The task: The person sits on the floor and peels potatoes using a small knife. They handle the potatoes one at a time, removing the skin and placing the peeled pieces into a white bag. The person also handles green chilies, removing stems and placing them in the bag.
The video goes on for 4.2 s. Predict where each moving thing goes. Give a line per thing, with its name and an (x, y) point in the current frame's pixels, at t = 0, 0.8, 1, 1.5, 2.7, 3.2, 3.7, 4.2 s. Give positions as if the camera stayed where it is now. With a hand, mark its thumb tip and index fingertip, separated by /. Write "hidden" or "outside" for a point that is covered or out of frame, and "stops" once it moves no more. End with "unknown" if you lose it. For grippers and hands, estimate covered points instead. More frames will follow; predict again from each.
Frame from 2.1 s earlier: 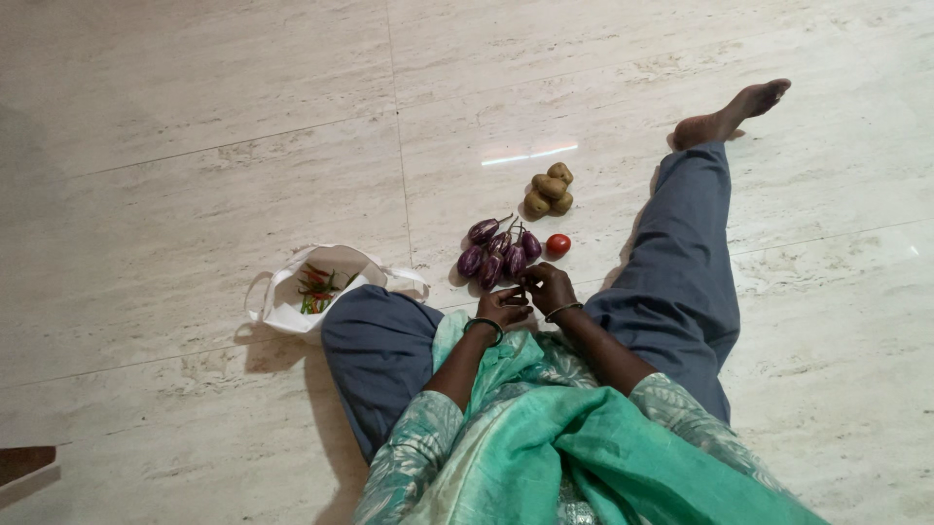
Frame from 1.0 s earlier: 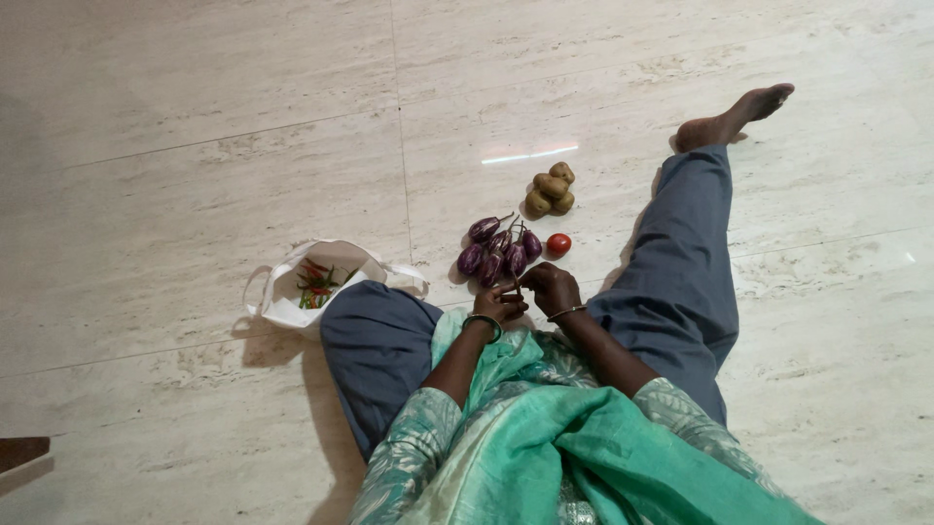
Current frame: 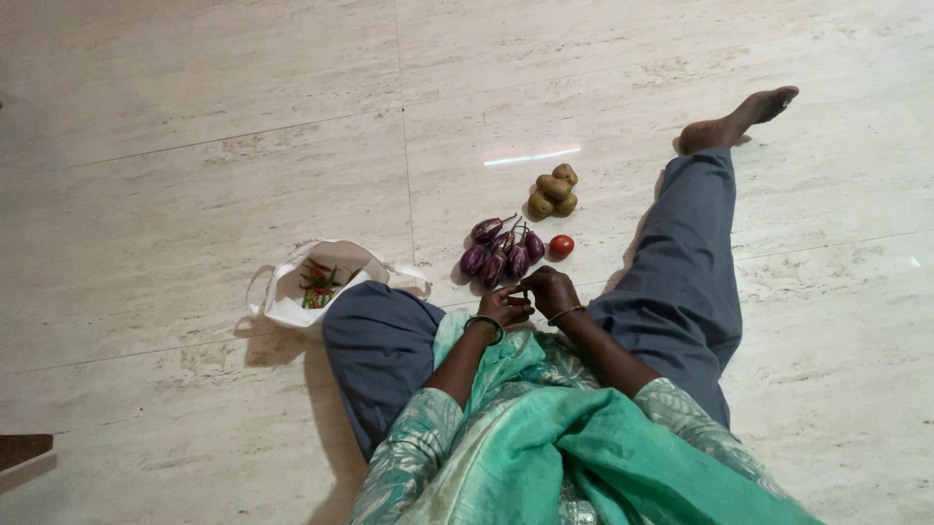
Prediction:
left hand: (528, 306)/(528, 287) (524, 301)/(520, 277) (523, 304)/(519, 277) (515, 304)/(516, 275) (528, 307)/(529, 288) (525, 304)/(525, 287) (523, 300)/(521, 283) (516, 289)/(515, 284)
right hand: (531, 283)/(524, 281) (529, 294)/(514, 288) (525, 292)/(517, 288) (523, 295)/(510, 292) (530, 288)/(522, 287) (526, 289)/(518, 286) (523, 299)/(512, 296) (522, 295)/(523, 295)

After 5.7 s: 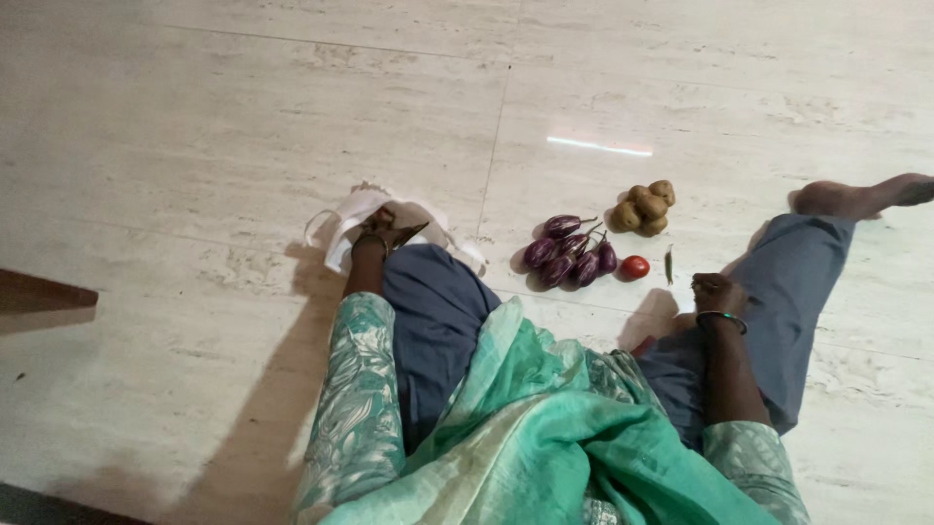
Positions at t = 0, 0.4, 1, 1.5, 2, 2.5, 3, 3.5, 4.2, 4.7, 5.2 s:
white cloth bag: (382, 230) (379, 221) (382, 205) (374, 212) (372, 224) (374, 225) (380, 210) stops
green chili: hidden hidden hidden hidden hidden hidden (362, 196) (553, 288) (568, 292) (570, 296) (565, 284)
left hand: (399, 222)/(398, 215) (388, 209)/(380, 205) (385, 180)/(385, 180) (396, 205)/(395, 195) (401, 207)/(401, 197) (380, 200)/(384, 193) (368, 195)/(361, 182) (557, 297)/(556, 287) (571, 312)/(574, 301) (571, 311)/(577, 295) (564, 298)/(570, 281)
right hand: (694, 272)/(693, 266) (684, 278)/(685, 271) (689, 275)/(688, 270) (690, 273)/(689, 267) (688, 281)/(687, 274) (682, 282)/(683, 273) (673, 281)/(673, 266) (590, 300)/(589, 290) (578, 306)/(570, 295) stops

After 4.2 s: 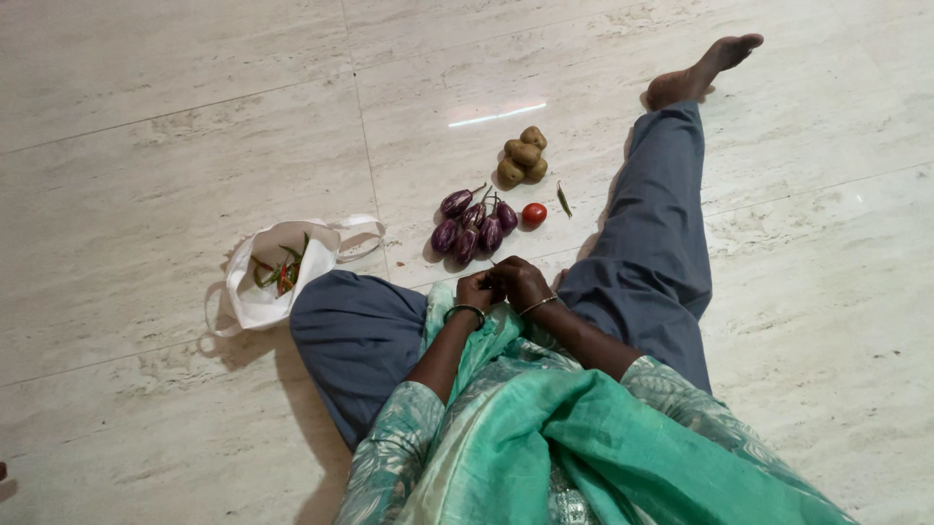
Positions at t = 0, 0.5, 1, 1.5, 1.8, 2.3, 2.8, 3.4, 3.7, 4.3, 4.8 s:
left hand: (505, 285)/(504, 273) (504, 284)/(504, 266) (492, 275)/(492, 257) (498, 278)/(498, 260) (493, 277)/(495, 257) (504, 282)/(504, 260) stops

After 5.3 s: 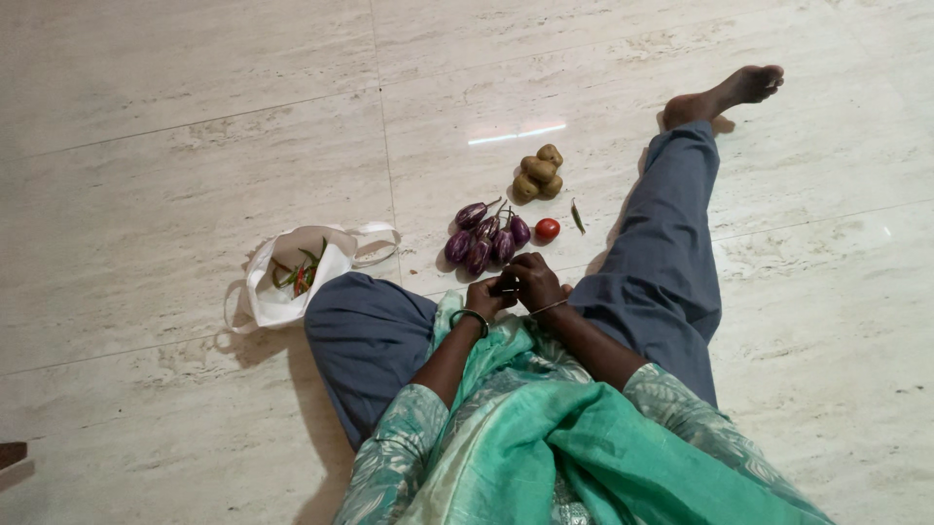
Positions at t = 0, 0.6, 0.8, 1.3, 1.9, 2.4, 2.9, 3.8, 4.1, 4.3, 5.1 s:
green chili: (506, 286) (504, 278) (497, 275) (498, 278) (501, 276) (500, 277) (506, 279) (505, 274) (540, 239) (586, 200) (582, 208)
left hand: (515, 294)/(513, 277) (509, 290)/(509, 275) (505, 287)/(501, 271) (506, 286)/(503, 270) (508, 287)/(503, 266) (504, 290)/(502, 267) (509, 294)/(510, 272) (508, 287)/(506, 277) (512, 291)/(508, 272) (513, 292)/(510, 277) (319, 267)/(316, 258)
right hand: (514, 281)/(506, 272) (514, 278)/(506, 267) (510, 291)/(496, 283) (511, 291)/(498, 284) (511, 291)/(498, 283) (509, 289)/(498, 281) (516, 281)/(507, 273) (509, 279)/(510, 274) (534, 247)/(543, 246) (579, 205)/(587, 206) (600, 195)/(595, 195)

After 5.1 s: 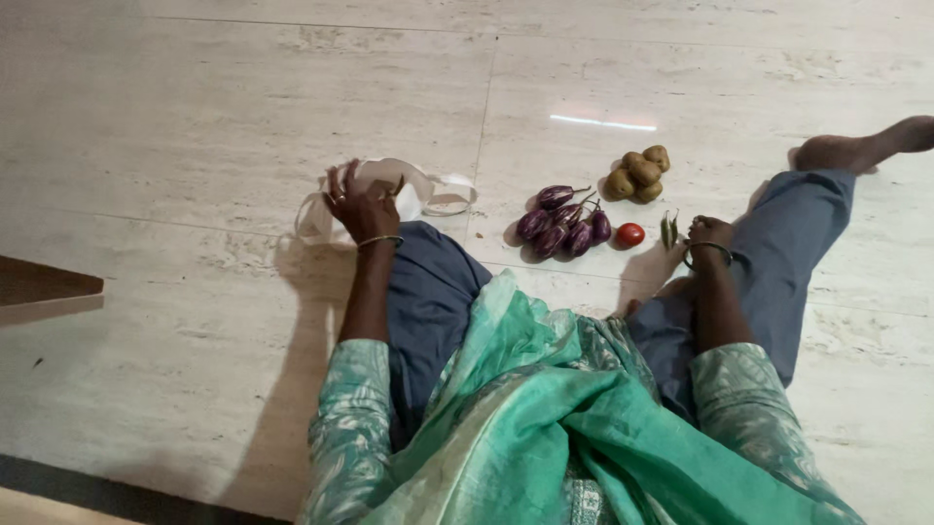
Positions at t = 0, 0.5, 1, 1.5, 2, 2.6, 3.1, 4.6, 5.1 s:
white cloth bag: (372, 200) (373, 177) (379, 158) (367, 183) (363, 185) (361, 181) stops
small dark chili: hidden hidden hidden hidden hidden (371, 159) (384, 159) (567, 251) (573, 253)
left hand: (393, 197)/(392, 187) (350, 164)/(348, 134) (388, 150)/(392, 146) (403, 177)/(386, 159) (384, 175)/(379, 162) (374, 148)/(371, 146) (397, 160)/(397, 158) (568, 262)/(567, 246) (575, 266)/(577, 257)
right hand: (695, 214)/(689, 212) (678, 217)/(680, 207) (665, 232)/(670, 221) (652, 244)/(655, 232) (647, 249)/(651, 238) (650, 245)/(652, 232) (643, 240)/(646, 230) (583, 259)/(578, 248) (589, 257)/(583, 244)

